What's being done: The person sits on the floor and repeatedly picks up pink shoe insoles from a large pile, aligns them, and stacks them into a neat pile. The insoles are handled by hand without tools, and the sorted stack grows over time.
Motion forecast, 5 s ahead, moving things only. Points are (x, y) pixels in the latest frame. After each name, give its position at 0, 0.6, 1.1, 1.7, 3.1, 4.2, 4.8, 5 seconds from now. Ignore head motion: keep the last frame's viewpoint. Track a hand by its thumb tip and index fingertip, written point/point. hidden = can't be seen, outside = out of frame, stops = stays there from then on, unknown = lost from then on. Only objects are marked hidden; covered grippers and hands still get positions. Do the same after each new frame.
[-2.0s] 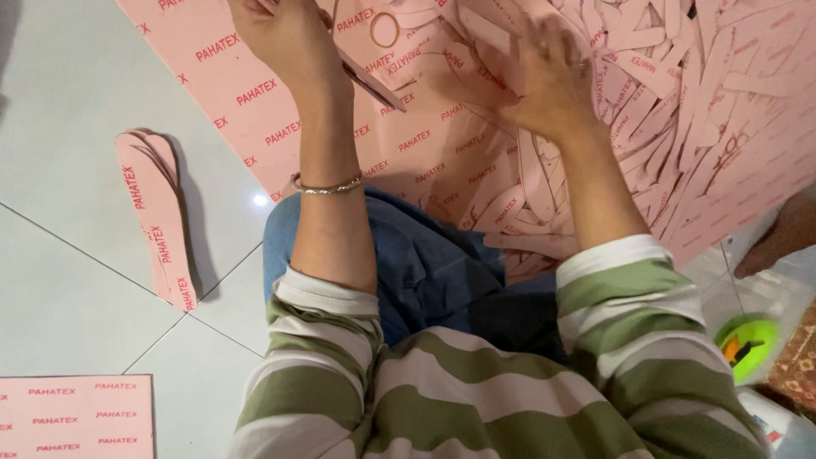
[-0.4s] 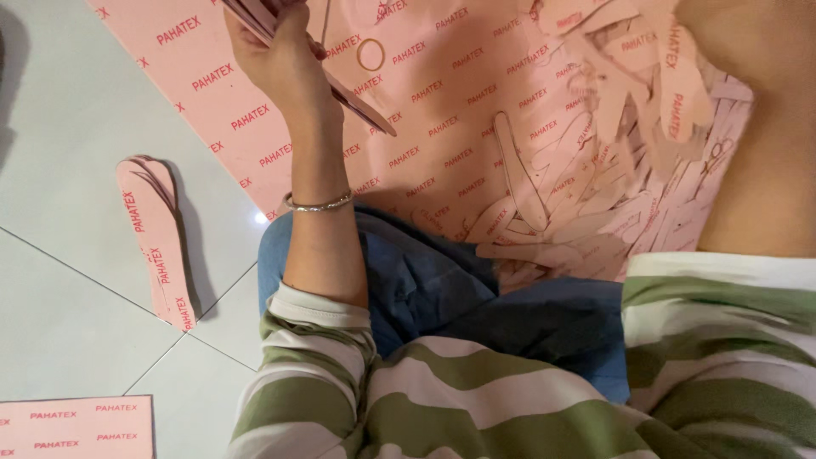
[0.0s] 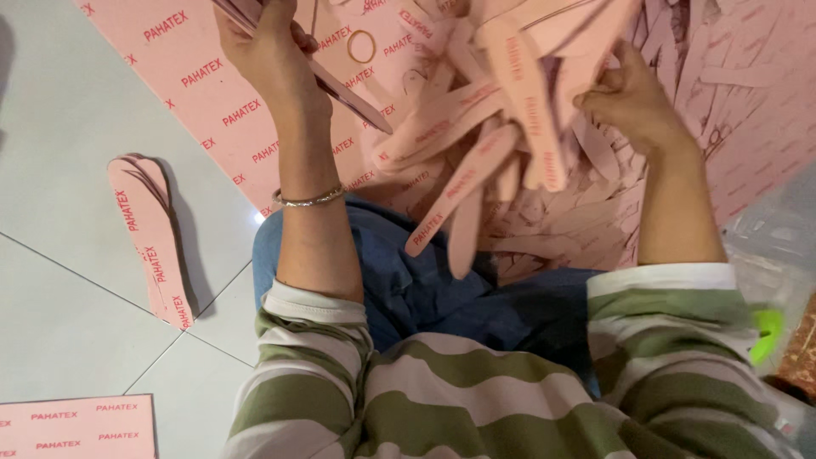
stack of pink insoles: (293, 54) (369, 70) (421, 77) (389, 70) (430, 77) (431, 74) (404, 72) (427, 74)
pink insole: (525, 92) (492, 81) (496, 85) (510, 82) (503, 67) (506, 82) (509, 66) (504, 85)
left hand: outside/(272, 5) (388, 21)/(386, 21) (459, 72)/(450, 53) (406, 73)/(390, 40) (441, 39)/(457, 28) (464, 57)/(451, 45) (439, 45)/(431, 38) (472, 66)/(458, 53)
right hand: (585, 100)/(609, 38) (495, 148)/(515, 125) (500, 151)/(492, 140) (523, 138)/(519, 125) (525, 121)/(524, 88) (446, 166)/(459, 162) (506, 131)/(524, 105) (497, 136)/(494, 114)

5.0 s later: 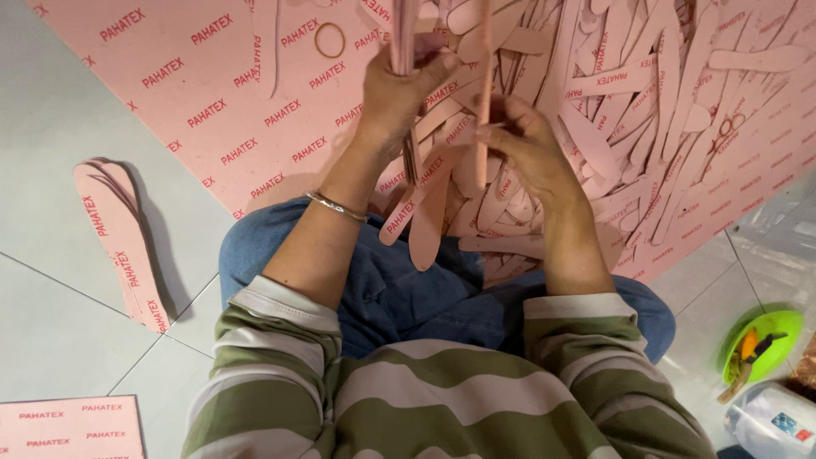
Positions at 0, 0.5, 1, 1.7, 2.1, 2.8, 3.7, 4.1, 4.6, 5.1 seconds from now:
stack of pink insoles: (404, 66) (401, 65) (398, 63) (395, 65) (374, 65) (327, 59) (321, 59) (327, 61) (352, 68) (359, 68)
pink insole: (485, 77) (482, 82) (462, 74) (464, 83) (454, 62) (475, 85) hidden hidden hidden hidden
handful of pink insoles: hidden hidden hidden hidden hidden hidden (532, 76) (474, 72) (479, 77) hidden
left hand: (451, 56)/(438, 43) (455, 61)/(438, 36) (452, 53)/(443, 58) (438, 45)/(435, 39) (396, 23)/(391, 33) (346, 18)/outside (338, 23)/(311, 2) (342, 24)/(325, 2) (374, 34)/(369, 19) (386, 42)/(381, 13)
right hand: (483, 131)/(482, 106) (513, 118)/(473, 112) (484, 123)/(483, 100) (485, 128)/(484, 106) (500, 120)/(498, 99) (501, 117)/(569, 69) (545, 134)/(579, 70) (509, 124)/(541, 79) (489, 150)/(506, 123) (467, 150)/(493, 107)

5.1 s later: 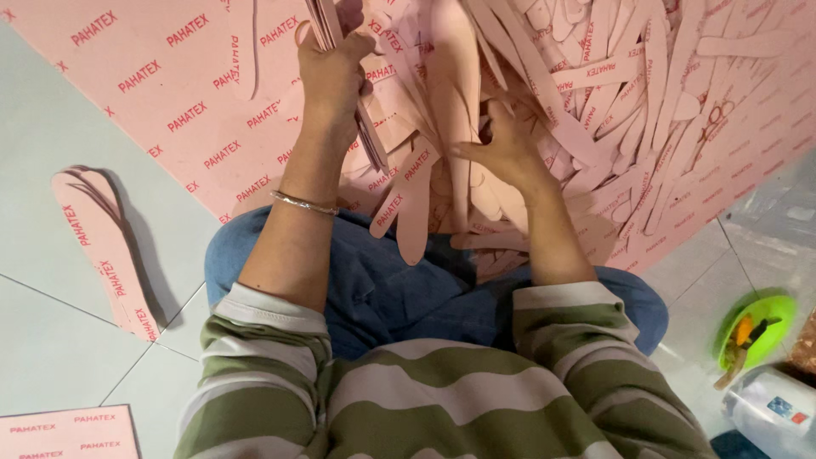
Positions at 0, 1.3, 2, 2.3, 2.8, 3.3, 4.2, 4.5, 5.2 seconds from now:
stack of pink insoles: (342, 66) (417, 78) (386, 66) (383, 66) (387, 68) (375, 63) (324, 64) (435, 106) (359, 62)
pink insole: (454, 96) (473, 57) (547, 41) (535, 46) (439, 61) (429, 58) (464, 82) (435, 157) (405, 82)
pink insole with size stamp: hidden (460, 88) (444, 62) (441, 66) (468, 58) (521, 53) hidden hidden hidden
left hand: (368, 38)/(362, 10) (452, 102)/(449, 78) (430, 70)/(416, 65) (431, 68)/(413, 61) (427, 63)/(419, 67) (413, 51)/(405, 58) (352, 13)/(358, 19) (459, 121)/(454, 117) (402, 50)/(392, 40)
right hand: (455, 146)/(481, 101) (464, 110)/(481, 73) (508, 89)/(513, 69) (509, 93)/(512, 70) (467, 111)/(475, 92) (508, 89)/(511, 71) (560, 91)/(552, 81) (518, 104)/(505, 99) (472, 112)/(483, 96)

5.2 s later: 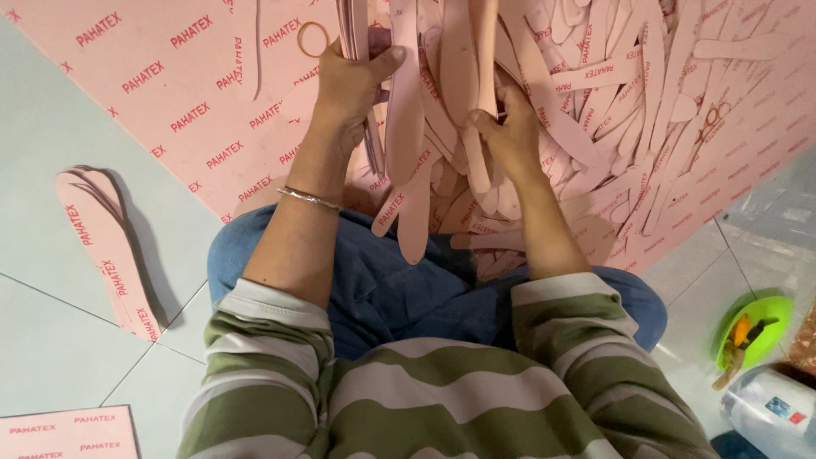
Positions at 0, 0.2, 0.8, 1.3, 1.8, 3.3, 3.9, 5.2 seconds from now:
stack of pink insoles: (360, 64) (358, 64) (353, 63) (342, 58) (378, 61) (338, 63) (294, 55) (286, 53)
pink insole: (405, 83) (407, 80) (402, 76) (381, 77) hidden hidden hidden hidden
pink insole: (485, 83) (477, 84) (438, 129) (438, 129) (438, 129) (438, 129) (438, 129) hidden
pink insole: hidden hidden (525, 49) (540, 39) (462, 56) hidden hidden hidden
handful of pink insoles: hidden hidden hidden hidden hidden (461, 59) (609, 43) (425, 63)
left hand: (402, 51)/(393, 42) (402, 50)/(392, 43) (397, 46)/(389, 38) (382, 30)/(366, 13) (424, 46)/(420, 32) (373, 32)/(360, 12) (311, 6)/(297, 1) (293, 8)/(278, 10)
right hand: (472, 113)/(483, 97) (468, 115)/(474, 102) (525, 113)/(556, 74) (535, 86)/(526, 75) (493, 112)/(475, 99) (450, 129)/(467, 94) (569, 113)/(595, 73) (476, 135)/(487, 103)

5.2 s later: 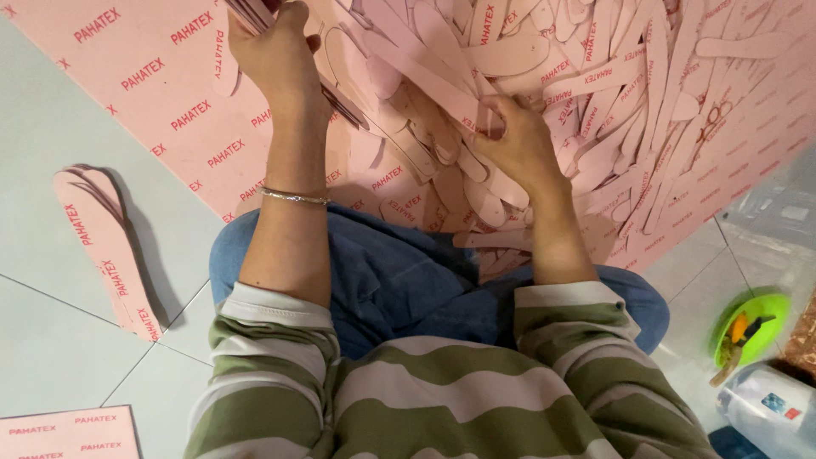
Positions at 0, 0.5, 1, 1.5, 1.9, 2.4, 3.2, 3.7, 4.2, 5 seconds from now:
stack of pink insoles: (287, 51) (278, 51) (255, 30) (252, 36) (248, 34) (250, 41) (265, 29) (268, 27) (285, 33) (377, 57)
handful of pink insoles: hidden hidden hidden (639, 44) (656, 39) (666, 38) (680, 25) (604, 109) (455, 75) hidden
left hand: (294, 5)/(279, 7) (286, 10)/(273, 1) (285, 14)/outside (284, 20)/outside (284, 23)/outside (284, 23)/outside (291, 10)/outside outside outside (423, 45)/(415, 36)
right hand: (478, 134)/(489, 101) (522, 89)/(545, 58) (550, 63)/(623, 39) (585, 77)/outside (616, 72)/(662, 28) (631, 76)/(697, 14) (682, 91)/(683, 57) (648, 106)/(648, 38) (455, 152)/(489, 99) (490, 134)/(483, 90)

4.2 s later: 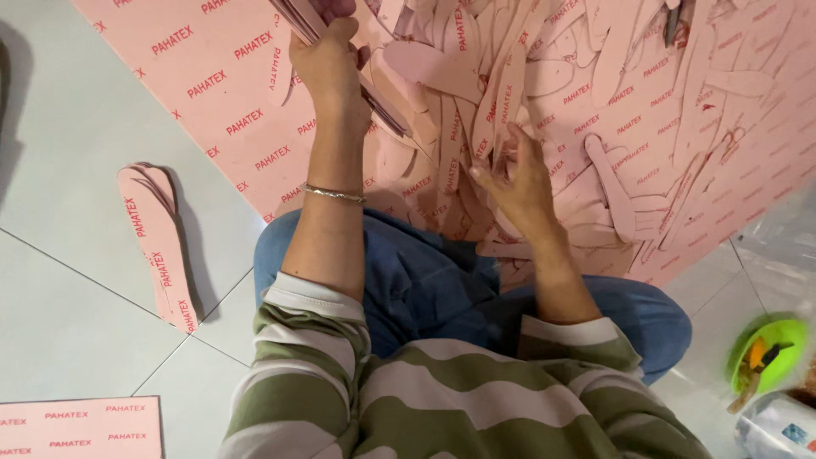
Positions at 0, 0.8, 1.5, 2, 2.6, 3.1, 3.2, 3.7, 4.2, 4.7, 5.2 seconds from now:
stack of pink insoles: (331, 54) (414, 77) (383, 65) (385, 66) (378, 65) (374, 62) (374, 61) (365, 59) (383, 55) (383, 60) (414, 74)
pink insole: hidden (496, 113) (516, 51) (503, 53) hidden hidden hidden hidden hidden hidden hidden
small bunch of pink insoles: hidden hidden hidden hidden (497, 58) (500, 58) (500, 58) (522, 57) (554, 18) (554, 34) (577, 55)
pink insole: hidden hidden hidden hidden hidden hidden hidden hidden (491, 62) (462, 62) (499, 84)
left hand: (352, 21)/(345, 9) (458, 68)/(449, 59) (415, 50)/(413, 35) (419, 44)/(417, 31) (410, 41)/(407, 29) (410, 44)/(406, 30) (408, 44)/(404, 29) (398, 41)/(396, 26) (426, 45)/(416, 30) (431, 42)/(421, 40) (461, 71)/(452, 60)
right hand: (479, 168)/(514, 119) (514, 151)/(508, 111) (530, 109)/(526, 99) (532, 116)/(525, 105) (475, 123)/(506, 73) (474, 126)/(494, 90) (476, 127)/(493, 92) (522, 117)/(530, 81) (544, 118)/(553, 79) (547, 109)/(566, 71) (560, 101)/(560, 76)

